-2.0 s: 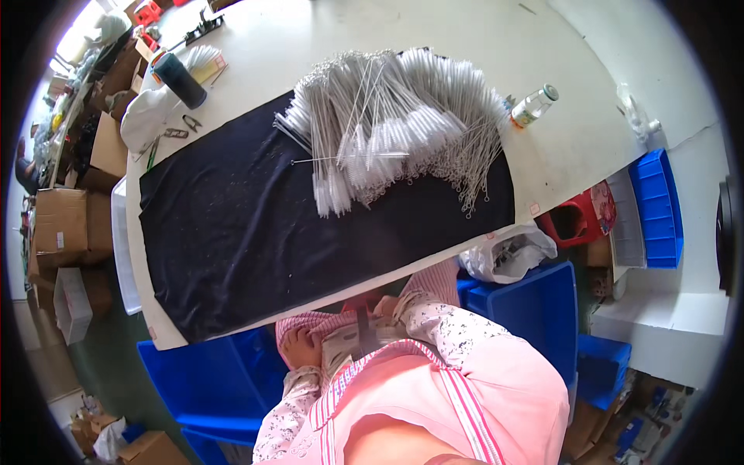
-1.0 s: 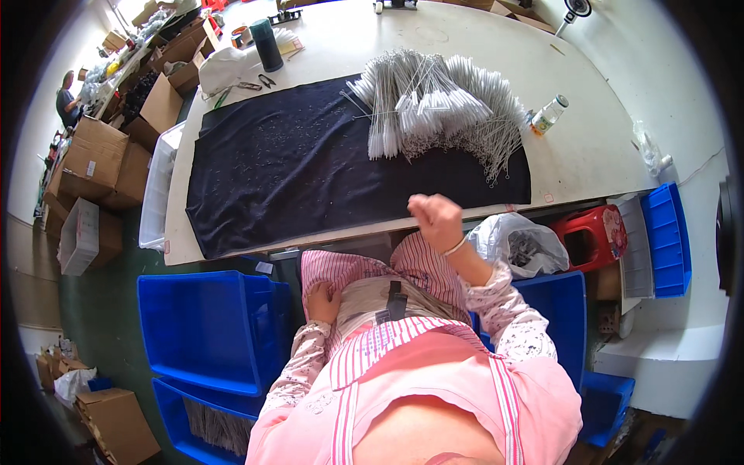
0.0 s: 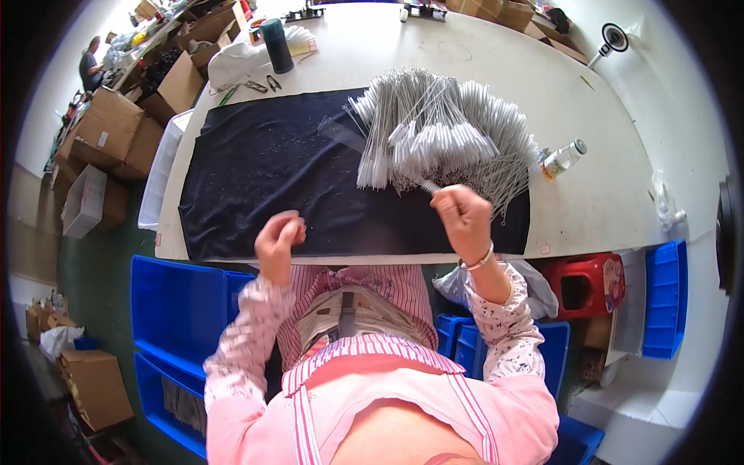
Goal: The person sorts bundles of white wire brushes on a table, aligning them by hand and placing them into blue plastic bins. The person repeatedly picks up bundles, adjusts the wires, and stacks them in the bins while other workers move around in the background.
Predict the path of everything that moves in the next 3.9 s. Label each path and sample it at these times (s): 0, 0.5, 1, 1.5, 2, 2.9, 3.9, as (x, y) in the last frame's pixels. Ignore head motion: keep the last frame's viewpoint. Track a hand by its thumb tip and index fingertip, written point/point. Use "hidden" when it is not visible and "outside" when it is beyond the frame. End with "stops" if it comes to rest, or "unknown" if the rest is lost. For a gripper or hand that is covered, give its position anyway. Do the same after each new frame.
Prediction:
bundle of white wire brushes: (379, 139) (383, 134) (387, 136) (393, 141) (400, 132) (390, 118) (269, 165)
left hand: (294, 220)/(297, 213) (380, 129)/(379, 138) (387, 118)/(386, 132) (395, 112)/(388, 120) (404, 110)/(399, 111) (394, 107)/(394, 99) (259, 149)/(269, 147)
right hand: (439, 193)/(441, 200) (411, 137)/(434, 144) (421, 116)/(429, 109) (403, 135)/(414, 118) (416, 130)/(416, 122) (404, 111)/(399, 102) (398, 151)/(394, 141)

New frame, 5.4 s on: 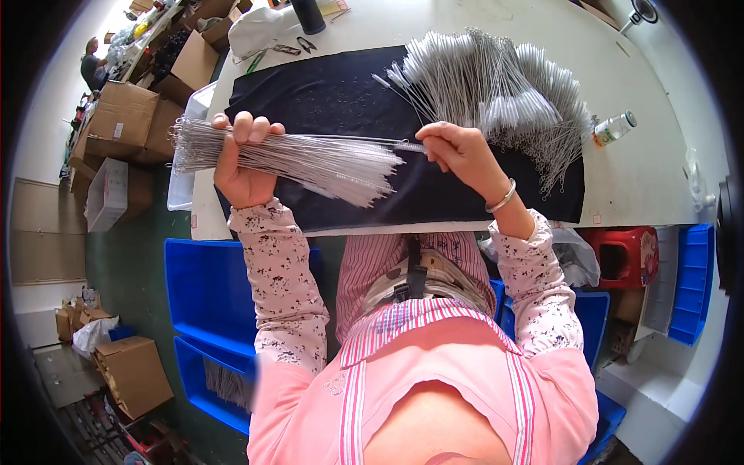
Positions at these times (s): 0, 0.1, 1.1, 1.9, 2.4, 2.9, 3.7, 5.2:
bundle of white wire brushes: (291, 157) (287, 157) (265, 137) (319, 124) (325, 130) (297, 144) (322, 153) (351, 182)
single white wire brush: (366, 139) (364, 138) (417, 117) (323, 81) (252, 66) (339, 71) hidden hidden
left hand: (231, 141)/(226, 124) (223, 142)/(218, 126) (259, 116)/(270, 101) (355, 118)/(344, 103) (345, 117)/(329, 95) (306, 122)/(294, 112) (331, 115)/(318, 95) (373, 269)/(349, 220)
right hand: (425, 143)/(417, 138) (423, 142)/(413, 134) (469, 136)/(461, 131) (268, 102)/(274, 92) (236, 15)/(229, 12) (391, 87)/(389, 89) (261, 125)/(269, 108) (345, 222)/(343, 209)

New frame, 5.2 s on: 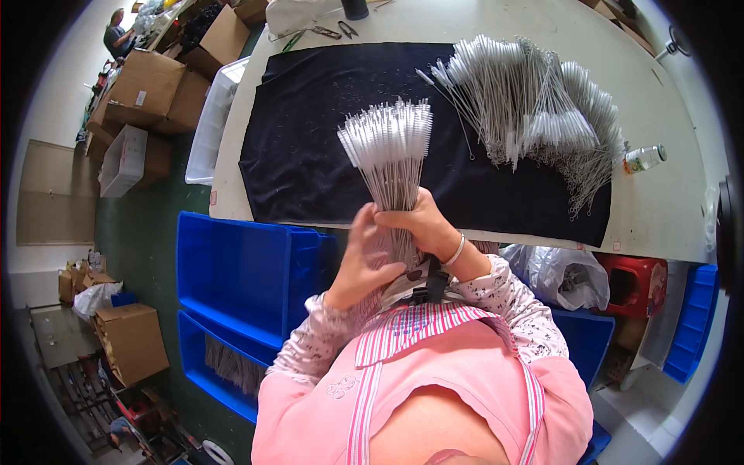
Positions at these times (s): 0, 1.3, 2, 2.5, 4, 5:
bundle of white wire brushes: (391, 177) (383, 191) (389, 191) (392, 194) (382, 192) (403, 190)
left hand: (402, 268)/(383, 215) (413, 259)/(408, 242) (398, 244)/(408, 240) (389, 239)/(407, 237) (363, 232)/(385, 223) (430, 269)/(430, 249)
right hand: (380, 218)/(378, 203) (395, 199)/(392, 197) (409, 194)/(404, 188) (411, 193)/(409, 186) (404, 185)/(384, 180) (446, 184)/(409, 176)

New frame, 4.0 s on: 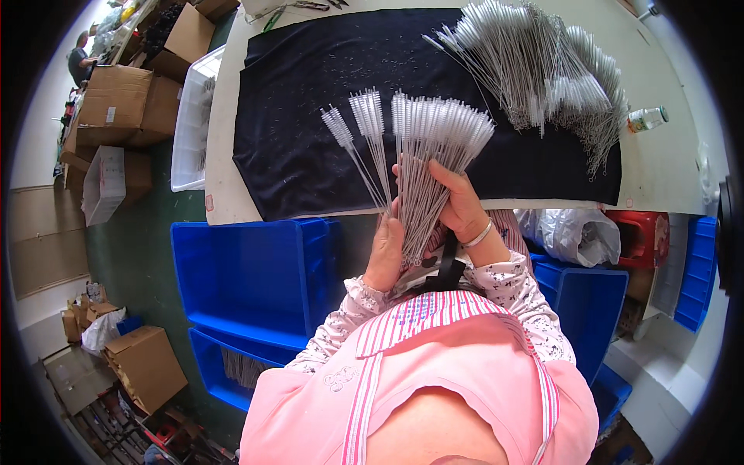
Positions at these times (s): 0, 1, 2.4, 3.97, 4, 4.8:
bundle of white wire brushes: (413, 169) (433, 165) (293, 79) (309, 83) stops
bundle of white wire brushes: hidden hidden (577, 74) (562, 65) stops
left hand: (397, 215)/(413, 202) (469, 245)/(464, 224) (312, 107)/(266, 113) (554, 59)/(522, 54) (553, 59)/(522, 54) (532, 61)/(517, 56)
right hand: (436, 159)/(409, 156) (485, 155)/(439, 149) (532, 173)/(523, 167) (552, 47)/(563, 59) (551, 47)/(563, 59) (544, 45)/(546, 48)

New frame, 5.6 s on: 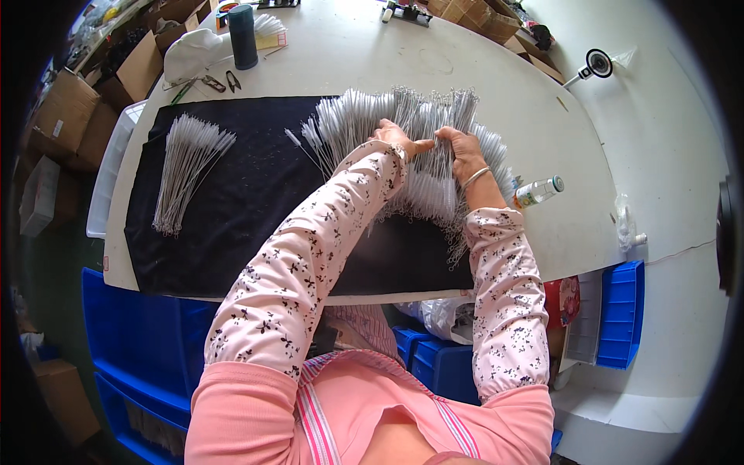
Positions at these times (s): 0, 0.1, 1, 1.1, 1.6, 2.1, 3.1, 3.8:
bundle of white wire brushes: (448, 157) (451, 157) (478, 189) (492, 206) (556, 277) (457, 288) (226, 254) (254, 253)
single white wire brush: hidden hidden hidden hidden (447, 162) (229, 215) hidden hidden
left hand: (429, 147)/(382, 128) (431, 149)/(383, 125) (419, 177)/(420, 174) (422, 180)/(420, 173) (438, 171)/(433, 175) (206, 190)/(220, 171) (263, 244)/(255, 202) (286, 234)/(286, 214)
right hand: (437, 130)/(440, 130) (441, 131)/(442, 131) (475, 164)/(476, 166) (484, 187)/(486, 188) (569, 276)/(575, 258) (450, 245)/(453, 232) (222, 271)/(229, 193) (266, 230)/(276, 223)

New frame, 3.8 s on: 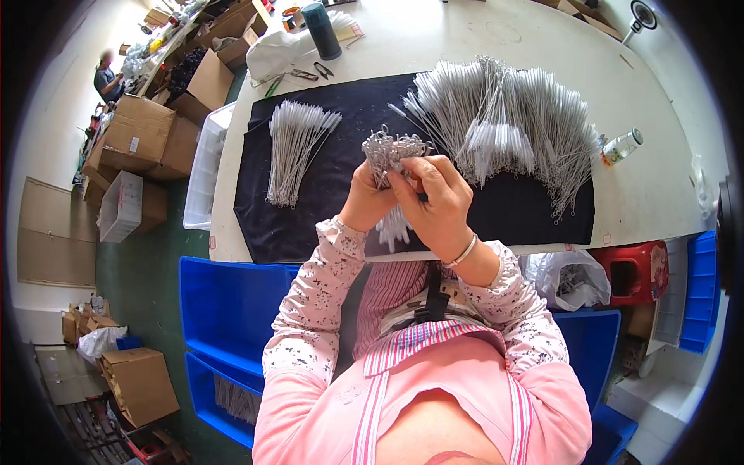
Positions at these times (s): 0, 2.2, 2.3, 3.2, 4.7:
bundle of white wire brushes: (393, 184) (377, 177) (375, 178) (354, 117) (368, 205)
left hand: (411, 182)/(409, 163) (388, 159)/(388, 139) (388, 159)/(388, 139) (298, 218)/(290, 209) (396, 265)/(399, 247)
right hand: (397, 172)/(407, 162) (340, 166)/(333, 152) (341, 166)/(334, 153) (446, 30)/(454, 48) (387, 211)/(384, 213)

